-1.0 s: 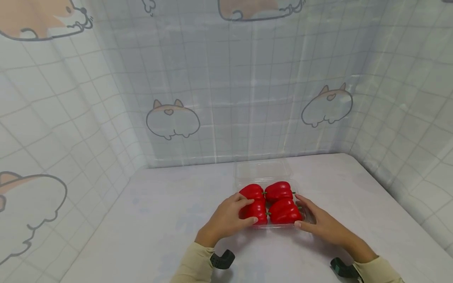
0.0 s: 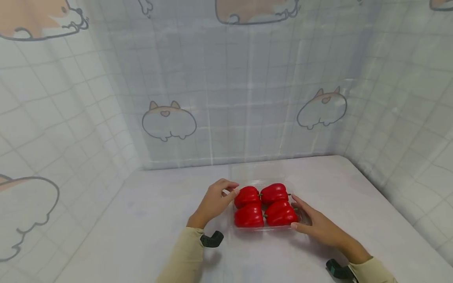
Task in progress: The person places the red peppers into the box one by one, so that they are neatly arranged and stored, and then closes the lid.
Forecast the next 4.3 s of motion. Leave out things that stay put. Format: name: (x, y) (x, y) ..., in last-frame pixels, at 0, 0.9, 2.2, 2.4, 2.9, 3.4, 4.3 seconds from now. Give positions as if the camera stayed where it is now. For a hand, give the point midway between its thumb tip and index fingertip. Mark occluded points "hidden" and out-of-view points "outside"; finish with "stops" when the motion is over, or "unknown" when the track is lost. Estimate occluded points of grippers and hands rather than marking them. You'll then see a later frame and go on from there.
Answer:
clear plastic hinged box lid: (258, 171) (258, 171) (257, 171) (257, 170) (258, 165) (259, 152) (264, 167)
left hand: (233, 191) (226, 176) (227, 175) (225, 174) (224, 168) (224, 158) (222, 163)

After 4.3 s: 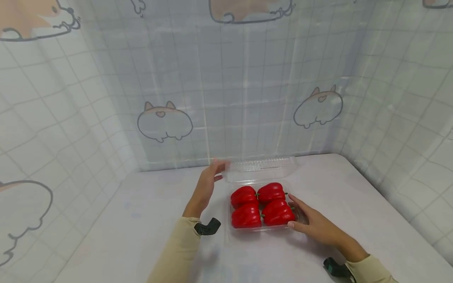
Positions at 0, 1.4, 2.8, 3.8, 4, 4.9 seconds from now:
clear plastic hinged box lid: (260, 167) (262, 201) stops
left hand: (218, 163) (224, 208) (226, 215) stops

